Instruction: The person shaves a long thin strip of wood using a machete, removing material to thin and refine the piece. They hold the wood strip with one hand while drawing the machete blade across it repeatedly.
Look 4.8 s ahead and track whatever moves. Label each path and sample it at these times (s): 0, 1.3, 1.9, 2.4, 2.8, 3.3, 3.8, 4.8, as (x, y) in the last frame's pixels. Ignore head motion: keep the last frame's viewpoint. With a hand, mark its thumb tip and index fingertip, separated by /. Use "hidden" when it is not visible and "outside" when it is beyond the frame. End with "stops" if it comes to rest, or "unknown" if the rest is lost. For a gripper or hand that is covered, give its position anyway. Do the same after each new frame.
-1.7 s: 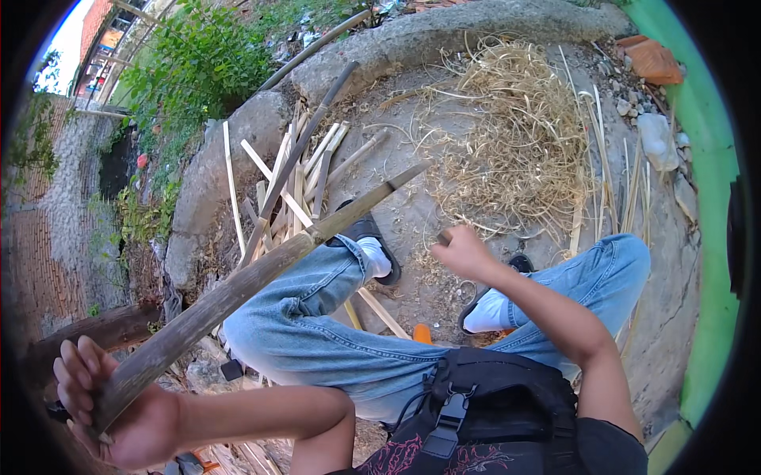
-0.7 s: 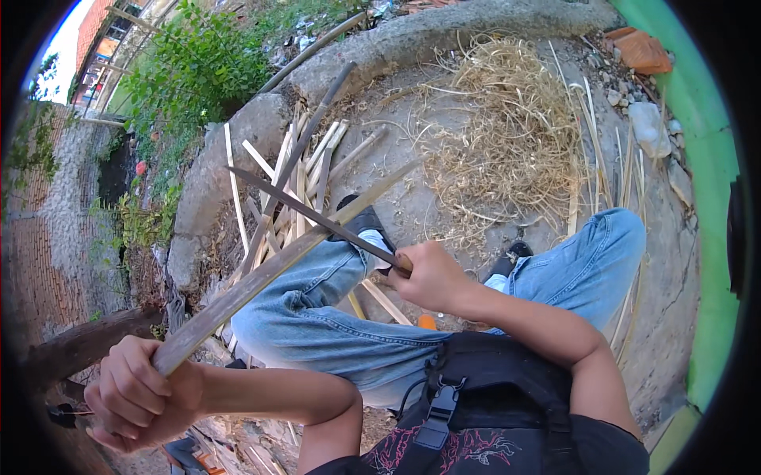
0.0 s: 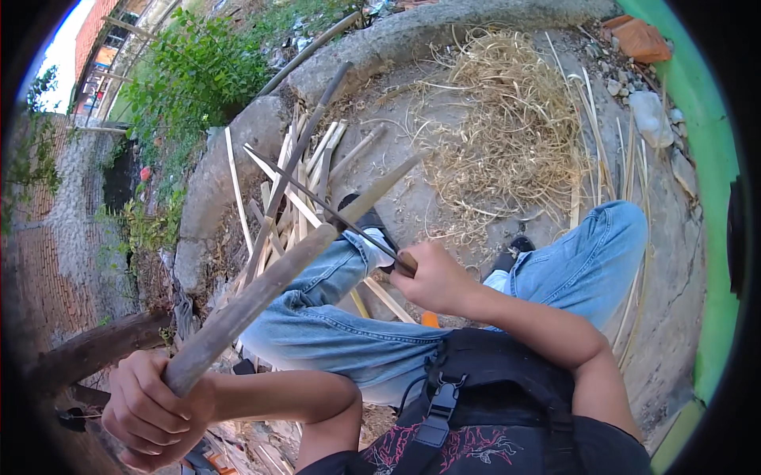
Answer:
long bamboo strip: (289, 264) (288, 271) (284, 280) (286, 279) (285, 281) (288, 278) (290, 266) (299, 270)
machete with wooden handle: (335, 215) (327, 231) (294, 265) (302, 252) (299, 265) (298, 260) (302, 248) (331, 225)
left hand: (129, 455)/(154, 444) (118, 438)/(146, 433) (122, 423)/(147, 437) (124, 427)/(147, 438) (119, 427)/(146, 442) (118, 435)/(149, 448) (118, 420)/(146, 440) (121, 439)/(151, 455)
right hand: (399, 269)/(411, 275) (387, 284)/(397, 290) (376, 301)/(385, 298) (380, 297)/(392, 300) (380, 299)/(391, 300) (385, 288)/(392, 288) (382, 307)/(393, 306) (403, 281)/(416, 287)

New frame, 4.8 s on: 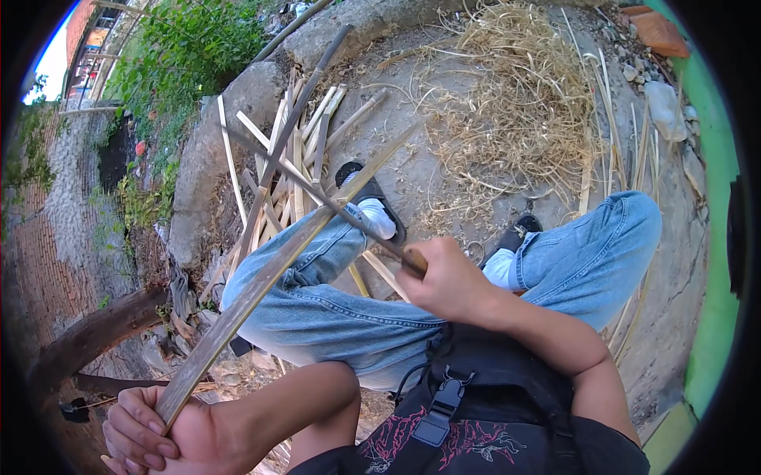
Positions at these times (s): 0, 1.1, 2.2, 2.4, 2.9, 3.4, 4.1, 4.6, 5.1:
long bamboo strip: (288, 254) (295, 245) (274, 211) (271, 218) (268, 232) (269, 223) (279, 215) (289, 207) (285, 216)
machete with wooden handle: (326, 201) (373, 191) (419, 149) (311, 203) (341, 197) (351, 187) (388, 161) (426, 142) (449, 133)
left hand: (114, 451)/(144, 464) (111, 447)/(146, 464) (69, 397)/(103, 396) (71, 390)/(106, 394) (80, 384)/(110, 392) (75, 371)/(107, 380) (79, 375)/(108, 388) (77, 381)/(100, 381) (79, 427)/(107, 426)
right hand: (404, 264)/(419, 270) (407, 240)/(417, 246) (431, 193)/(435, 198) (384, 248)/(394, 253) (382, 244)/(391, 248) (392, 226)/(399, 230) (407, 208)/(412, 211) (445, 171)/(452, 174) (468, 163)/(475, 161)

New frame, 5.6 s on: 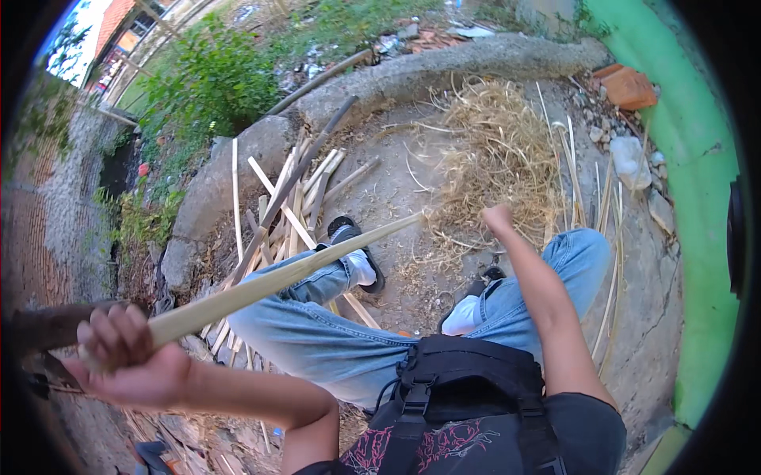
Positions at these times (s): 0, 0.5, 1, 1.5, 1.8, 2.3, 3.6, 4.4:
long bamboo strip: (285, 274) (258, 328) (264, 364) (263, 357) (266, 371) (276, 344) (314, 316) (304, 304)
machete with wooden handle: (434, 211) (449, 229) (445, 226) (409, 245) (371, 276) (363, 261) (388, 248) (303, 280)
left hand: (67, 355)/(103, 361) (68, 345)/(99, 327) (80, 375)/(112, 328) (110, 342)/(124, 291) (128, 382)/(162, 377) (126, 397)/(171, 394) (152, 427)/(180, 407) (158, 432)/(185, 425)
right hand: (483, 210)/(485, 214) (460, 265)/(473, 275) (458, 266)/(471, 278) (433, 291)/(457, 300) (398, 328)/(430, 333) (412, 306)/(421, 306) (405, 295)/(412, 297) (381, 319)/(386, 318)

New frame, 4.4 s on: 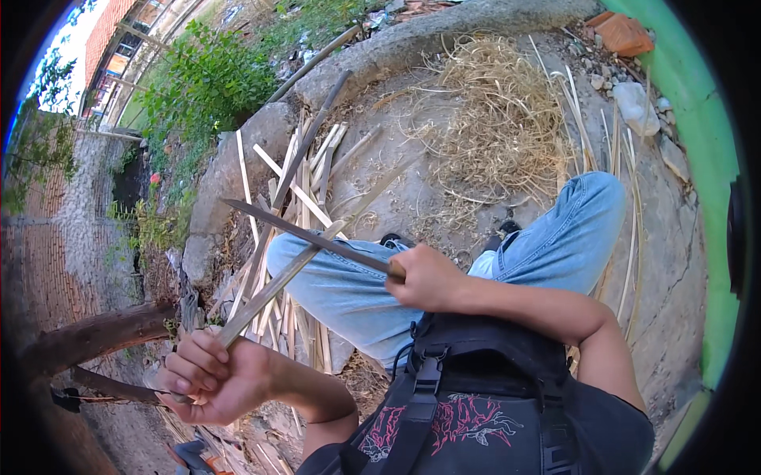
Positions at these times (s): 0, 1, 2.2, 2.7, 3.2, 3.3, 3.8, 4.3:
long bamboo strip: (309, 252) (332, 248) (329, 238) (317, 225) (319, 229) (322, 237) (313, 248) (314, 240)
machete with wooden handle: (315, 239) (361, 235) (354, 212) (435, 182) (388, 210) (354, 232) (357, 231) (408, 193)
left hand: (161, 390)/(188, 383) (176, 423)/(216, 400) (146, 391)/(196, 386) (128, 355)/(174, 360) (138, 397)/(194, 391) (146, 401)/(205, 398) (155, 391)/(204, 394) (145, 368)/(189, 380)
right hand: (397, 274)/(402, 273) (398, 276)/(410, 276) (417, 250)/(422, 251) (446, 213)/(450, 216) (417, 245)/(429, 246) (406, 270)/(421, 270) (409, 262)/(413, 265) (429, 231)/(431, 232)

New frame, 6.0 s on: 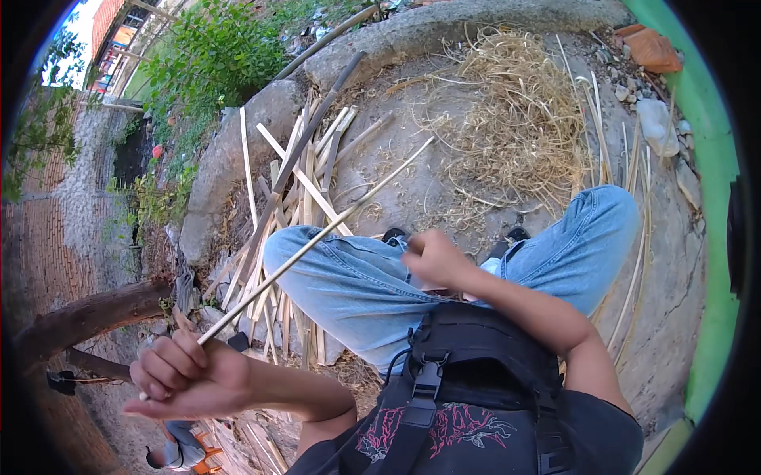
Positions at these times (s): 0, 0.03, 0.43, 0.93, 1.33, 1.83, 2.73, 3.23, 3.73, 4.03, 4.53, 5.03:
long bamboo strip: (309, 245) (308, 245) (304, 236) (296, 237) (304, 221) (301, 232) (320, 251) (418, 261) (414, 264) (404, 263) (406, 270) (420, 269)
machete with wooden handle: (384, 206) (384, 206) (410, 189) (379, 197) (382, 176) (439, 164) (495, 147) (560, 170) (477, 141) (518, 154) (534, 153) (426, 222)
left hand: (130, 417)/(166, 393) (128, 412)/(165, 390) (121, 392)/(158, 375) (115, 383)/(149, 367) (109, 374)/(141, 356) (121, 376)/(148, 351) (184, 369)/(194, 365) (255, 357)/(259, 352) (412, 265)/(415, 275) (406, 248)/(414, 265) (408, 253)/(415, 277) (417, 248)/(416, 278)
right hand: (403, 261)/(411, 265) (406, 256)/(412, 261) (418, 233)/(424, 239) (416, 227)/(421, 228) (418, 208)/(425, 209) (449, 204)/(456, 213) (501, 183)/(497, 208) (522, 176)/(514, 176) (455, 239)/(471, 242) (511, 218)/(528, 236) (524, 218)/(533, 237) (472, 251)/(494, 251)

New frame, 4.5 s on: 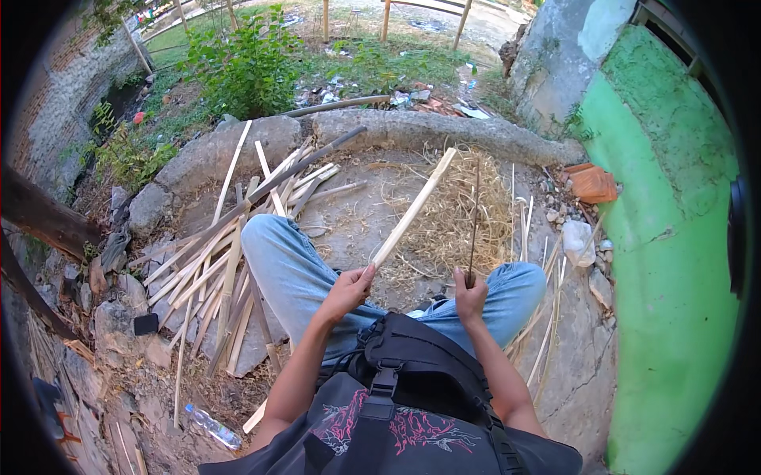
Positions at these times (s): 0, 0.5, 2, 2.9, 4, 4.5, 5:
long bamboo strip: (365, 277) (370, 287) (376, 304) stops
machete with wooden handle: (474, 222) (383, 253) hidden hidden (432, 220) (391, 261) (408, 260)
left hand: (372, 262)/(369, 285) (372, 269)/(364, 294) (378, 285)/(370, 308) (373, 285)/(366, 306) (378, 290)/(378, 306) stops
right hand: (457, 266)/(462, 283) (414, 283)/(430, 288) (479, 253)/(481, 257) (471, 254)/(471, 256) (441, 256)/(446, 265) (428, 277)/(432, 278) (434, 273)/(440, 280)

